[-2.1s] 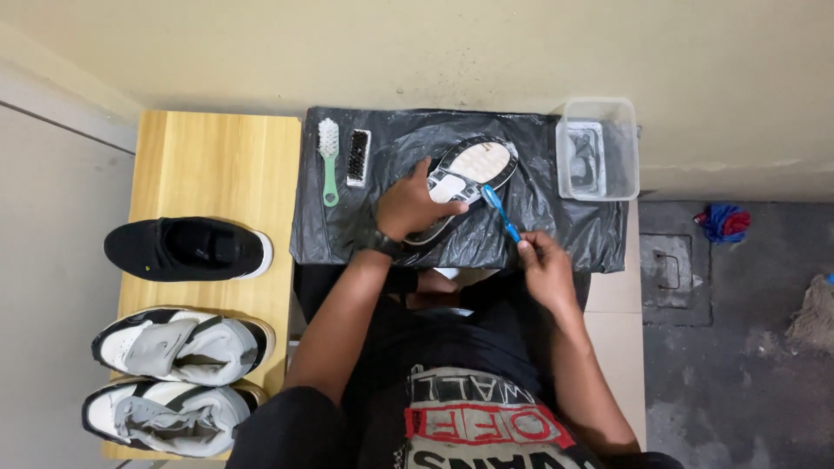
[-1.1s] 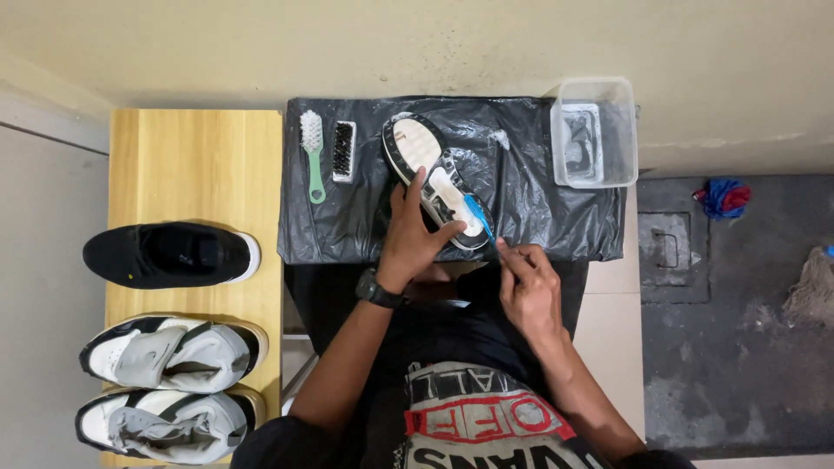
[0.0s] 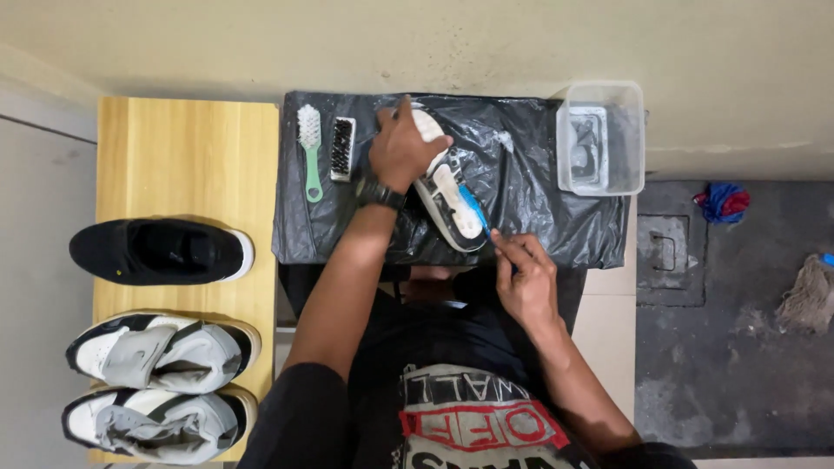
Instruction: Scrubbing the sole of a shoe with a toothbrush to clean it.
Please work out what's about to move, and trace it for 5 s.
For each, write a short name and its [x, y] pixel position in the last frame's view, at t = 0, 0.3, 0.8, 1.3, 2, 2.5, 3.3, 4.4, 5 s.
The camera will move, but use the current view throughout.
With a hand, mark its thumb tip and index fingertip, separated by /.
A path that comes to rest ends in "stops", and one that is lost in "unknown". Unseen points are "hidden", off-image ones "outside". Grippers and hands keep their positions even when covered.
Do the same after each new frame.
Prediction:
blue toothbrush: [481, 216] [473, 197] [473, 197] [482, 213] [468, 209] [476, 223] [464, 211] stops
left hand: [451, 141]/[406, 100] [448, 118]/[414, 104] [445, 111]/[419, 101] [451, 110]/[428, 102] [443, 104]/[424, 104] [444, 109]/[423, 112] [446, 109]/[423, 113] [448, 110]/[423, 112] [439, 113]/[411, 106]
right hand: [499, 248]/[489, 235] [488, 226]/[481, 215] [491, 228]/[481, 213] [502, 246]/[491, 231] [485, 239]/[475, 230] [494, 257]/[486, 242] [479, 240]/[469, 228] [474, 234]/[467, 222] [473, 232]/[465, 219]

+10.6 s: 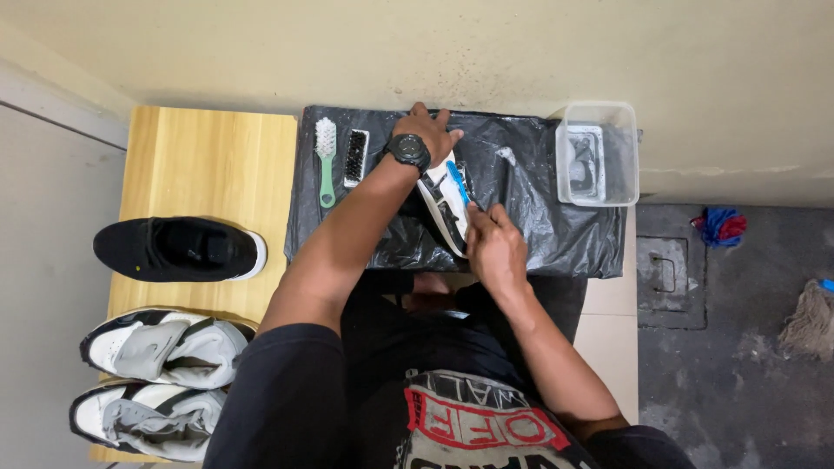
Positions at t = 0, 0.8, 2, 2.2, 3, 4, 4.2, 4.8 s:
blue toothbrush: [463, 193] [477, 225] [478, 232] [464, 219] [470, 230] [451, 216] [465, 231] [460, 215]
right hand: [471, 221]/[466, 214] [494, 254]/[487, 246] [498, 264]/[489, 255] [478, 249]/[469, 237] [487, 264]/[478, 252] [463, 246]/[456, 234] [478, 261]/[469, 246] [472, 246]/[466, 233]

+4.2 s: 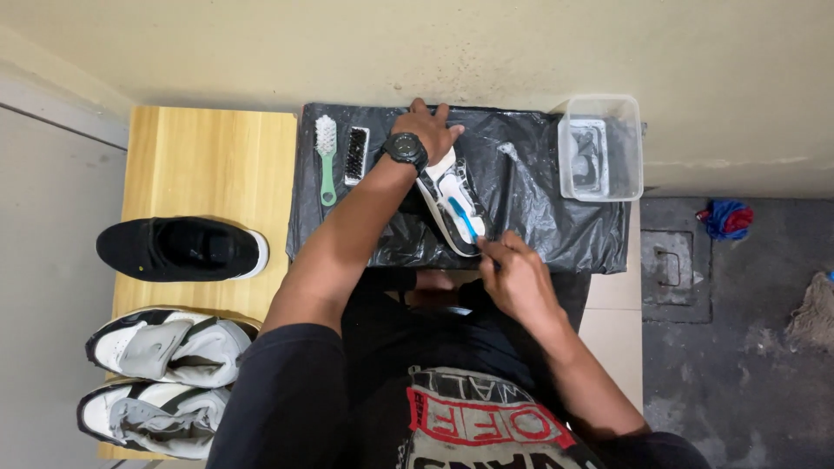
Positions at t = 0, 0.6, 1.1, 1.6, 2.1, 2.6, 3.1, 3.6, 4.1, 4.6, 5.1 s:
blue toothbrush: [469, 228] [464, 212] [463, 218] [483, 228] [459, 194] [474, 229] [467, 214] [469, 215] [485, 230] [459, 195] [472, 227]
right hand: [483, 257]/[473, 243] [476, 242]/[470, 230] [478, 249]/[470, 236] [504, 254]/[497, 246] [470, 226]/[464, 216] [489, 262]/[482, 251] [482, 241]/[475, 232] [483, 246]/[475, 234] [505, 261]/[499, 255] [471, 224]/[464, 215] [487, 255]/[478, 245]

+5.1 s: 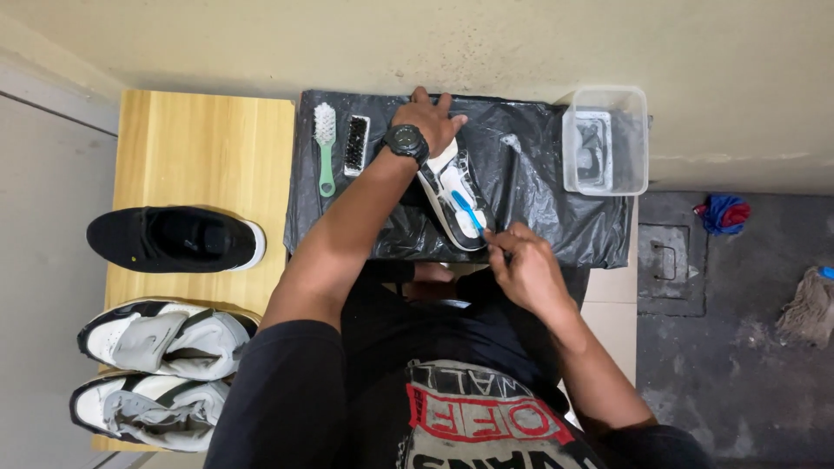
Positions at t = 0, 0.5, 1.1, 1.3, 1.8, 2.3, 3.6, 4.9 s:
blue toothbrush: [476, 220] [468, 208] [462, 209] [473, 225] [466, 214] [456, 182] [453, 189] [453, 191]
right hand: [490, 249]/[481, 238] [483, 238]/[474, 228] [474, 240]/[467, 227] [488, 258]/[481, 245] [481, 246]/[472, 233] [464, 217]/[460, 204] [462, 220]/[457, 208] [465, 225]/[458, 210]

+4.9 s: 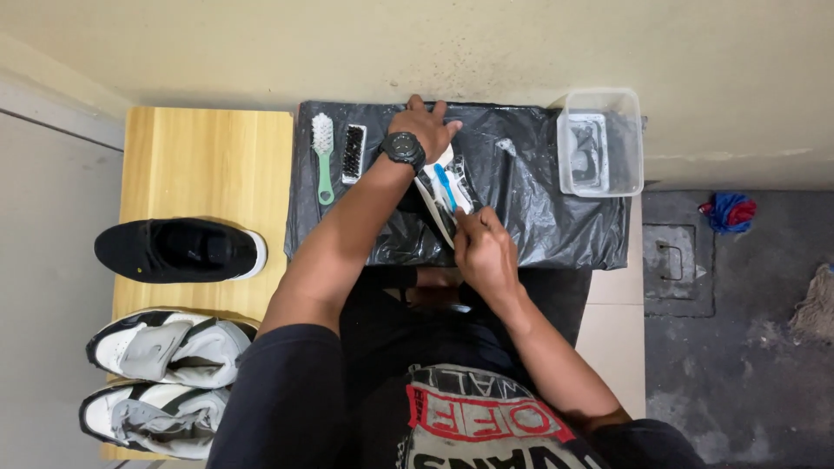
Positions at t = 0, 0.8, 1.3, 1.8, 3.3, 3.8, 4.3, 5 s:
blue toothbrush: [450, 195] [475, 239] [449, 189] [464, 227] [484, 240] [452, 196] [457, 218] [455, 212]
right hand: [462, 229]/[455, 214] [493, 268]/[488, 261] [459, 224]/[455, 209] [479, 260]/[472, 248] [503, 270]/[494, 261] [459, 232]/[458, 214] [465, 252]/[461, 237] [466, 245]/[462, 231]

